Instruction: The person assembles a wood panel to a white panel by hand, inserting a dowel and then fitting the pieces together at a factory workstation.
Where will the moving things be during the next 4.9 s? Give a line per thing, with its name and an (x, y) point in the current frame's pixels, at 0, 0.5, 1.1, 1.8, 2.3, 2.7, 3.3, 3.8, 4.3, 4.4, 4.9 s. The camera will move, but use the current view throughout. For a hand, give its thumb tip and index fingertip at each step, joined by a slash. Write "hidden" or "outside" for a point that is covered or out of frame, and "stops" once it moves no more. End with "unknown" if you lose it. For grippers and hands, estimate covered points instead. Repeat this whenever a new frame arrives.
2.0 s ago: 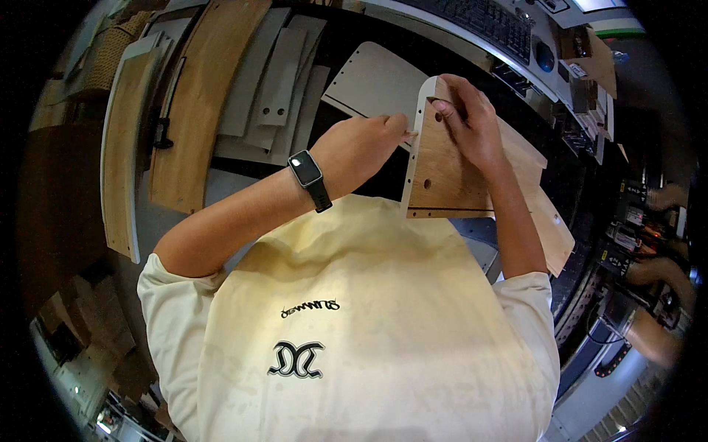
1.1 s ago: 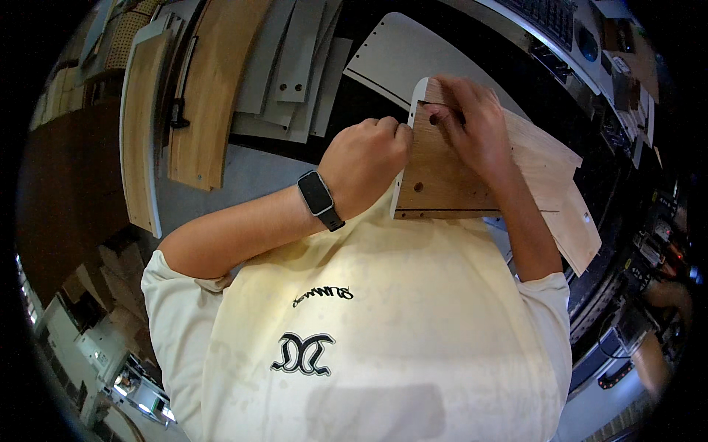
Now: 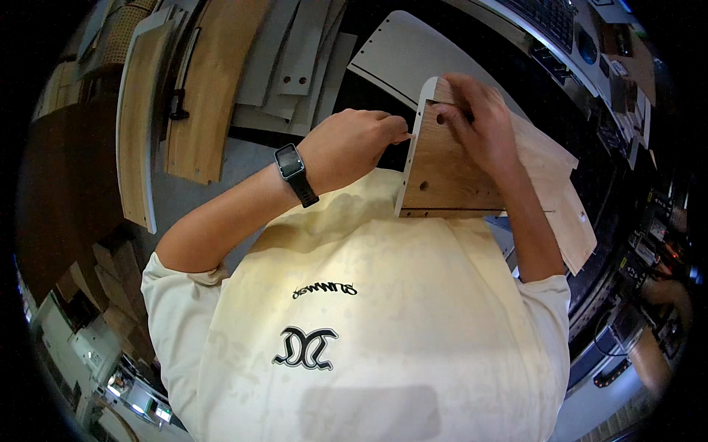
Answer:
long wood panel with drilled holes and groove: (476, 172) (474, 171) (474, 169) (473, 170) (471, 171) (480, 175) (496, 175) (510, 185) (564, 271) (565, 275) (571, 266)
small wooden dowel: (412, 136) (410, 134) (416, 130) (412, 134) (410, 132) (403, 134) (395, 121) (402, 90) hidden hidden hidden
small wooden dowel: hidden hidden (407, 157) (413, 158) (405, 159) (399, 159) (396, 132) (393, 107) hidden hidden hidden
left hand: (383, 141)/(401, 133) (377, 126)/(374, 126) (402, 151)/(397, 151) (404, 159)/(395, 157) (410, 161)/(401, 157) (398, 154)/(392, 158) (414, 177)/(421, 139) (407, 179)/(424, 138) (526, 221)/(529, 213) (536, 218)/(534, 217) (536, 221)/(530, 226)
right hand: (437, 108)/(448, 79) (437, 106)/(448, 78) (444, 104)/(453, 75) (441, 106)/(449, 76) (438, 106)/(448, 78) (431, 107)/(442, 74) (469, 106)/(486, 79) (567, 247)/(562, 236) (595, 340)/(602, 331) (602, 337)/(606, 332) (630, 308)/(626, 310)

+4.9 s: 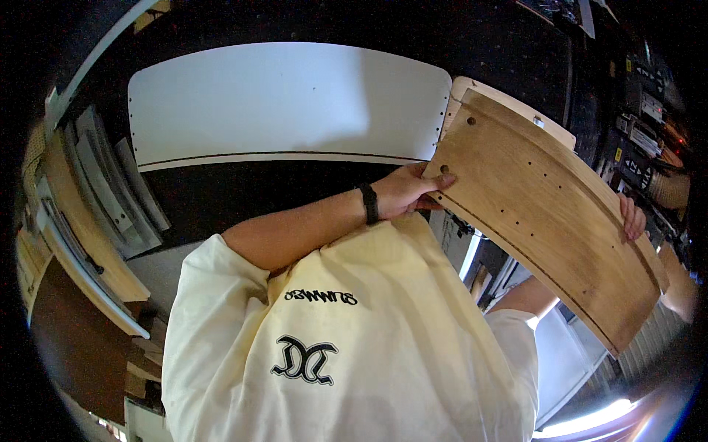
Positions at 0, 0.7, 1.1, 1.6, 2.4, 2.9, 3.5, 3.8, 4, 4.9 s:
long wood panel with drilled holes and groove: (535, 210) (553, 206) hidden hidden (576, 203) (576, 202) (572, 199) hidden hidden hidden
left hand: (453, 177)/(454, 177) (452, 163)/(455, 177) (407, 150)/(425, 159) (405, 144)/(426, 165) (451, 165)/(446, 181) (451, 160)/(433, 164) (443, 184)/(442, 172) (445, 173)/(458, 155) (442, 171)/(456, 156) (439, 165)/(453, 153)

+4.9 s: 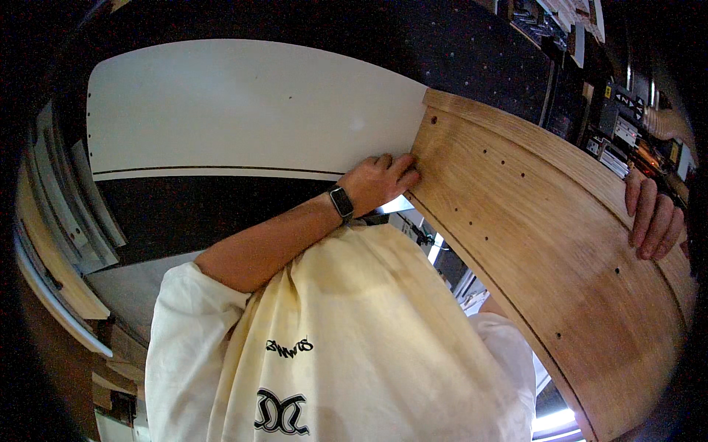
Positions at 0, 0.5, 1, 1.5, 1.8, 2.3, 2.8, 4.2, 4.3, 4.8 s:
long wood panel with drilled holes and groove: hidden hidden hidden (526, 236) (526, 229) (524, 234) (522, 228) (508, 260) stops
left hand: (397, 186)/(412, 174) (394, 180)/(402, 169) (386, 190)/(397, 149) (385, 186)/(392, 145) (383, 188)/(390, 146) (376, 185)/(387, 147) (378, 189)/(387, 150) (396, 126)/(401, 108) (395, 124)/(400, 106) (397, 123)/(404, 101)

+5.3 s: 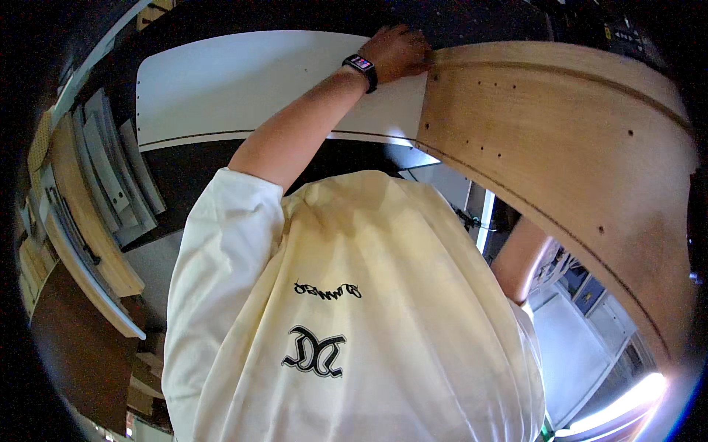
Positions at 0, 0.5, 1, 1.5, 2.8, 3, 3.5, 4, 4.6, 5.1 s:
long wood panel with drilled holes and groove: (548, 135) (539, 128) (507, 131) (510, 134) (496, 137) (483, 132) (490, 147) (498, 143) (514, 136) (509, 140)
left hand: (414, 63)/(417, 49) (417, 60)/(419, 53) (430, 61)/(423, 59) (430, 59)/(425, 58) (434, 67)/(437, 59) (430, 65)/(430, 58) (434, 68)/(435, 55) (437, 62)/(439, 53) (441, 64)/(446, 56) (438, 69)/(443, 64)
right hand: (594, 122)/(571, 92) (521, 168)/(545, 173) (545, 211)/(575, 188) (552, 216)/(583, 197) (475, 183)/(517, 184) (458, 184)/(504, 175) (450, 174)/(485, 170) (422, 151)/(442, 150) (430, 149)/(456, 151) (427, 153)/(456, 158)

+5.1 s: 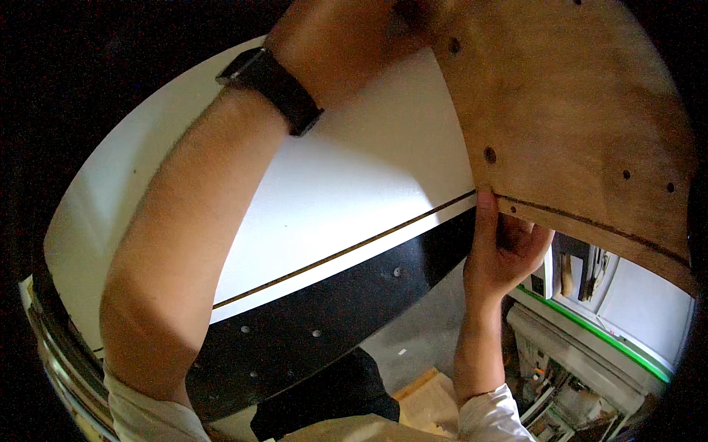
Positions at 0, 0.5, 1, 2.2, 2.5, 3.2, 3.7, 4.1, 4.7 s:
long wood panel with drilled holes and groove: (597, 116) (587, 121) (561, 107) (557, 105) (547, 104) (559, 109) (570, 105) (575, 113) (567, 114)
left hand: (429, 32)/(432, 21) (407, 26)/(404, 14) (382, 19)/(378, 9) (407, 17)/outside (395, 16)/(390, 3) (431, 22)/(420, 2) (433, 14)/outside unknown
right hand: (480, 201)/(528, 187) (516, 243)/(553, 225) (462, 256)/(489, 239) (406, 228)/(469, 185) (393, 229)/(457, 183) (410, 226)/(469, 184) (418, 218)/(478, 180) (424, 217)/(485, 179) (400, 226)/(467, 182)

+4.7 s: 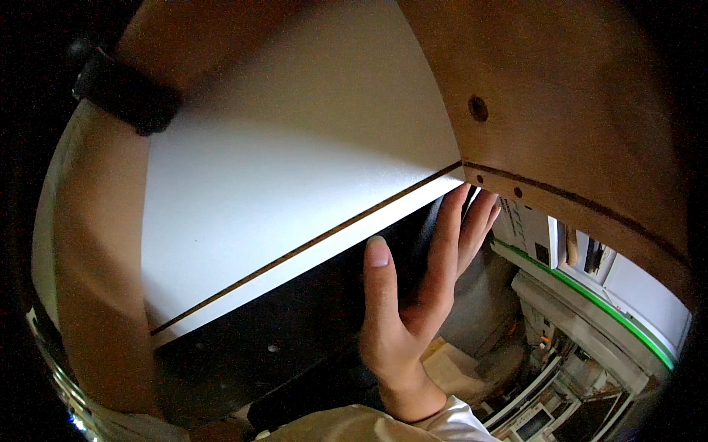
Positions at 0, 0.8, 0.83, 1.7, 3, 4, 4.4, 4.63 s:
long wood panel with drilled holes and groove: (592, 110) (545, 143) (544, 146) (559, 142) (594, 120) (645, 123) (659, 163) (657, 179)
left hand: outside (406, 12)/outside (410, 16)/outside (394, 3)/outside outside (364, 5)/outside (378, 5)/outside (402, 30)/outside
right hand: (368, 248)/(450, 189) (446, 212)/(484, 179) (445, 211)/(481, 178) (409, 239)/(467, 192) (484, 206)/(499, 201) (474, 214)/(481, 204) (476, 214)/(479, 207) (478, 220)/(482, 210)

